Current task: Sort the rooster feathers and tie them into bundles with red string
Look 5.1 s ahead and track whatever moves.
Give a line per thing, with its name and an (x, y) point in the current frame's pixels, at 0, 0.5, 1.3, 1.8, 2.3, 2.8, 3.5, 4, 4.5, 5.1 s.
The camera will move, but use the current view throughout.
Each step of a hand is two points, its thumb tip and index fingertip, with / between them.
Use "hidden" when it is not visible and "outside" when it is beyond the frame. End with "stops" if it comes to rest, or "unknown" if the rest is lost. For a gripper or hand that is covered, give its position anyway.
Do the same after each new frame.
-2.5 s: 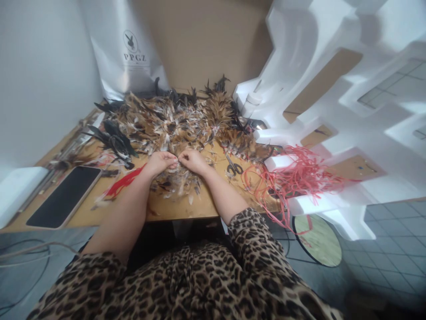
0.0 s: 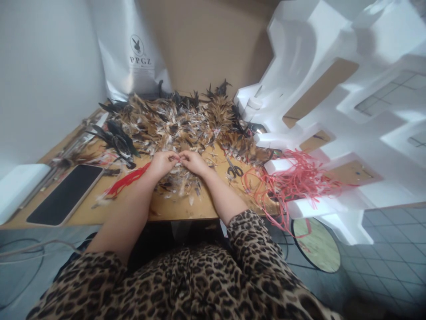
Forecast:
brown feather bundle: (178, 154) (180, 153) (178, 151) (180, 151) (177, 143) (180, 144) (182, 144) (200, 137) (251, 148) (246, 150)
left hand: (177, 161)/(180, 160) (177, 159)/(180, 159) (172, 157)/(171, 157) (181, 157)/(177, 156) (172, 149)/(172, 148) (181, 155)/(178, 154) (180, 154)/(178, 154) (177, 151)/(178, 149) (181, 156)/(180, 155) (180, 156)/(180, 156)
right hand: (181, 162)/(177, 159) (182, 160)/(178, 160) (188, 155)/(185, 157) (184, 154)/(181, 154) (178, 150)/(179, 151) (181, 150)/(182, 152) (181, 151)/(182, 152) (202, 138)/(203, 144) (255, 151)/(253, 154) (253, 151)/(253, 151)

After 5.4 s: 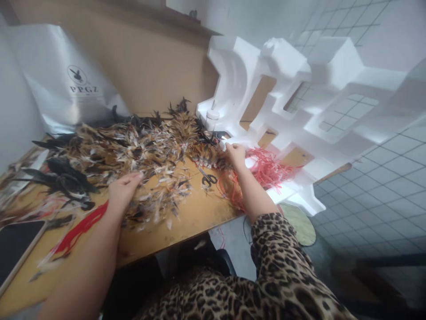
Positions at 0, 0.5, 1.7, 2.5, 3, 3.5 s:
white cup lid with stick: (213, 113) (224, 114) (226, 109) (232, 135) (232, 134) hidden
left hand: (143, 176)/(142, 179) (143, 175)/(134, 163) (130, 178)/(122, 180) (125, 173)/(121, 175) stops
right hand: (227, 144)/(226, 151) (214, 116)/(228, 111) (221, 111)/(235, 109) (230, 140)/(240, 133) (231, 135)/(243, 127) (207, 121)/(219, 120)

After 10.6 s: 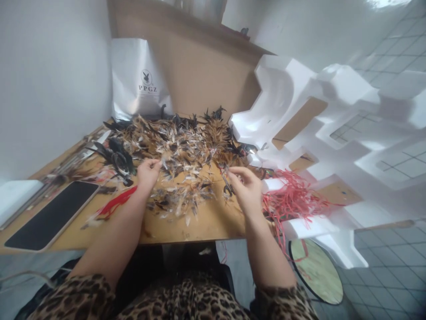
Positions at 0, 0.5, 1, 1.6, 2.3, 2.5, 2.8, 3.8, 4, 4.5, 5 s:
brown and white feather bunch: (164, 163) (167, 160) (173, 165) (176, 164) (174, 164) (174, 164) (173, 163) (173, 162) (173, 162) (173, 163) (170, 162)
left hand: (160, 163)/(160, 162) (165, 163)/(164, 163) (166, 162)/(166, 160) (175, 169)/(173, 167) (168, 165)/(167, 164) (169, 166)/(168, 164) (172, 169)/(171, 168) (172, 167)/(170, 167) (174, 168)/(173, 168) (174, 170)/(173, 168) (169, 167)/(167, 165)
right hand: (230, 174)/(228, 171) (168, 168)/(170, 166) (180, 164)/(179, 165) (177, 164)/(178, 165) (179, 162)/(179, 165) (179, 164)/(180, 167) (175, 166)/(177, 169) (175, 164)/(180, 167) (174, 165)/(178, 168) (174, 166)/(176, 167) (182, 163)/(179, 160)

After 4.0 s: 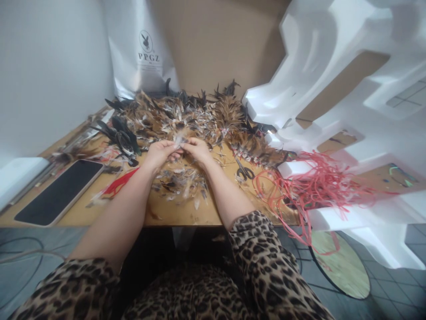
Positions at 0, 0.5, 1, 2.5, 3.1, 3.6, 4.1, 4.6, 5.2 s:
right hand: (180, 144)/(185, 148) (180, 144)/(183, 146) (189, 142)/(186, 139) (183, 137)/(188, 144) (171, 148)/(177, 151) (184, 137)/(187, 142) (181, 139)/(184, 144) (179, 140)/(183, 144) (178, 142)/(182, 145)

